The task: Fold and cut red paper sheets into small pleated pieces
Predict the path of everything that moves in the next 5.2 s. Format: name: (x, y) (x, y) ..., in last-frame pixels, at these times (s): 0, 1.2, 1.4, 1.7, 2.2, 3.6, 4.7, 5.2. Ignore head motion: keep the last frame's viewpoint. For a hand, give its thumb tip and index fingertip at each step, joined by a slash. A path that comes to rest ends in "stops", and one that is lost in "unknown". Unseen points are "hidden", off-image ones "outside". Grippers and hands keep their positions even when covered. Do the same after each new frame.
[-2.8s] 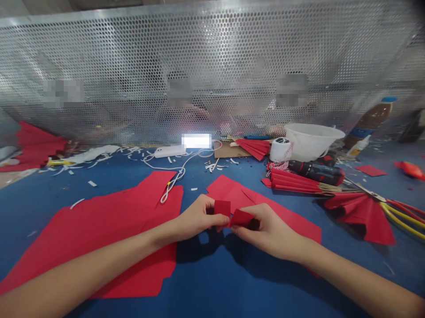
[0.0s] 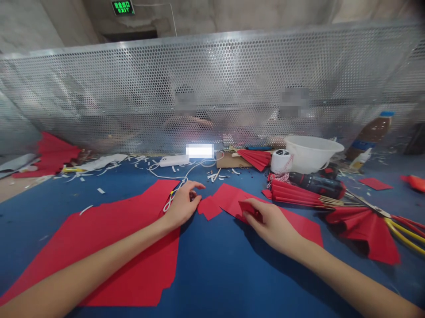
small folded red paper piece: (246, 208) (234, 223) (234, 224) (231, 222) (236, 225) (233, 229) (234, 230) (233, 234)
left hand: (203, 196)/(206, 190) (233, 224)/(231, 224) (234, 227)/(233, 228) (229, 213)/(231, 225) (235, 229)/(234, 225) (235, 231)/(235, 231) (236, 232)/(234, 232) (235, 234)/(232, 236)
right hand: (247, 213)/(240, 210) (239, 221)/(237, 221) (240, 218)/(238, 216) (237, 219)/(241, 222) (239, 229)/(238, 225) (235, 226)/(234, 231) (235, 227)/(232, 232) (237, 230)/(233, 235)

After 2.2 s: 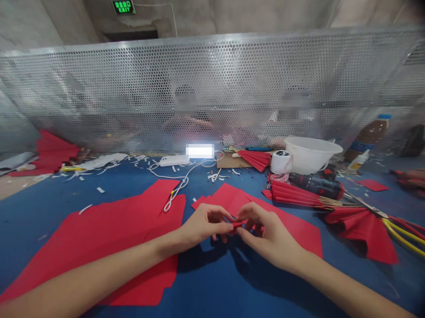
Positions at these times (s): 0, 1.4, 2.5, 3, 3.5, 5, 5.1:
small red paper square: (209, 201) (209, 201) (209, 201) (209, 201) (209, 201) (209, 201) (211, 209)
small folded red paper piece: (236, 224) (234, 228) (235, 229) (233, 233) (233, 236) (247, 207) (246, 208)
left hand: (236, 228)/(235, 224) (236, 231)/(235, 230) (236, 232)/(234, 231) (235, 234)/(232, 235) (237, 236)/(235, 239) (210, 201)/(210, 194) (210, 207)/(211, 196)
right hand: (240, 229)/(238, 224) (235, 225)/(235, 230) (236, 226)/(233, 232) (237, 230)/(233, 234) (236, 230)/(236, 240) (251, 202)/(250, 212) (250, 202)/(249, 214)

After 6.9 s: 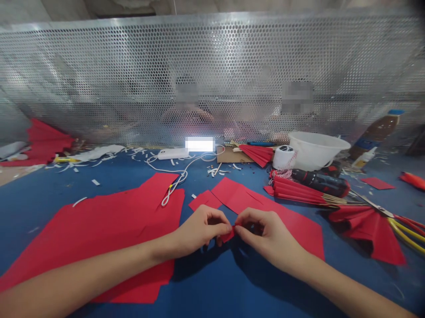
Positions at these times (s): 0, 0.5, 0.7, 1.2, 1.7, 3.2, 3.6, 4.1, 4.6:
small folded red paper piece: (228, 235) (230, 231) (231, 229) (233, 228) (234, 231) (235, 233) (234, 238) stops
left hand: (232, 229)/(231, 237) (231, 227)/(230, 234) (232, 224)/(231, 232) (232, 224)/(231, 231) (233, 231)/(235, 236) (226, 233)/(231, 238) (234, 232)/(232, 243) (235, 234)/(229, 248) (232, 236)/(229, 246)
right hand: (237, 228)/(235, 231) (240, 234)/(236, 238) (236, 235)/(236, 237) (234, 223)/(235, 231) (241, 232)/(238, 233) (240, 238)/(235, 235) (241, 237)/(232, 239) (238, 238)/(232, 240) (233, 233)/(232, 238)

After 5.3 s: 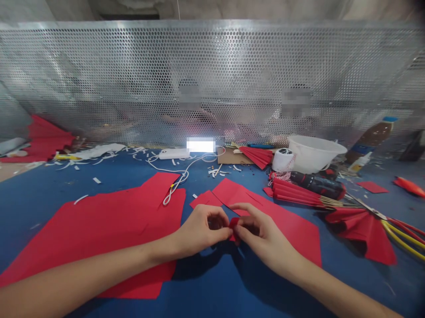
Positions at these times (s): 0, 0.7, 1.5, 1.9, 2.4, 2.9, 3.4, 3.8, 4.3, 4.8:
small folded red paper piece: (234, 229) (232, 226) (232, 226) (233, 232) (233, 233) (234, 235) (235, 235) (236, 231) (235, 240) (232, 232)
left hand: (233, 231)/(229, 231) (231, 228)/(233, 225) (232, 226)/(234, 224) (233, 231)/(231, 237) (233, 233)/(231, 240) (230, 237)/(232, 244) (232, 235)/(233, 244) (234, 236)/(233, 243) (234, 243)/(233, 249) (232, 233)/(228, 240)
right hand: (235, 226)/(230, 212) (233, 227)/(236, 230) (231, 221)/(234, 225) (230, 224)/(231, 232) (230, 225)/(231, 232) (232, 226)/(234, 234) (232, 225)/(235, 235) (236, 219)/(236, 233) (234, 231)/(236, 239) (234, 223)/(237, 235)

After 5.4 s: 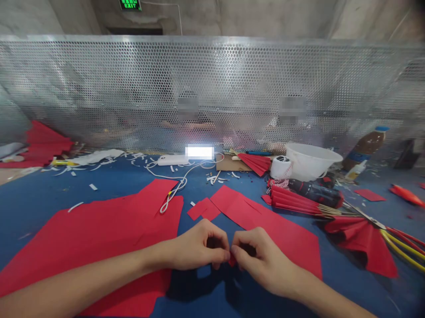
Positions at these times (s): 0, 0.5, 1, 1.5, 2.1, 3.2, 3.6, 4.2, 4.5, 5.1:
small folded red paper piece: (232, 258) (230, 238) (232, 236) (230, 236) (230, 238) (225, 241) (230, 241) (226, 243) (225, 244) (225, 249)
left hand: (227, 259)/(227, 265) (231, 241)/(226, 250) (233, 234)/(224, 246) (232, 235)/(226, 244) (230, 239)/(230, 243) (230, 233)/(228, 242) (230, 233)/(228, 242) (231, 235)/(227, 244) (231, 236)/(226, 245) (229, 241)/(226, 246)
right hand: (234, 250)/(239, 266) (232, 241)/(225, 235) (226, 242)/(222, 237) (232, 230)/(231, 235) (236, 240)/(235, 242) (240, 249)/(233, 251) (231, 232)/(231, 245) (230, 238)/(228, 249) (230, 240)/(233, 255) (230, 241)/(233, 255)

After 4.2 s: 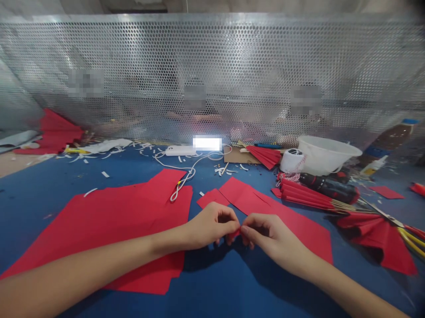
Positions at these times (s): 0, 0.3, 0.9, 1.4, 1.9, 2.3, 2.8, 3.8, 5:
left hand: (241, 226)/(237, 234) (242, 226)/(236, 234) (240, 231)/(236, 236) (237, 231)/(235, 235) (239, 234)/(235, 241) (236, 229)/(243, 227) (238, 220)/(241, 220) (236, 233)/(243, 232) (240, 236)/(247, 239)
right hand: (241, 228)/(238, 239) (241, 230)/(243, 244) (241, 231)/(243, 244) (238, 230)/(242, 242) (239, 232)/(240, 241) (241, 229)/(247, 241) (242, 219)/(244, 231) (245, 234)/(244, 236) (250, 238)/(249, 248)

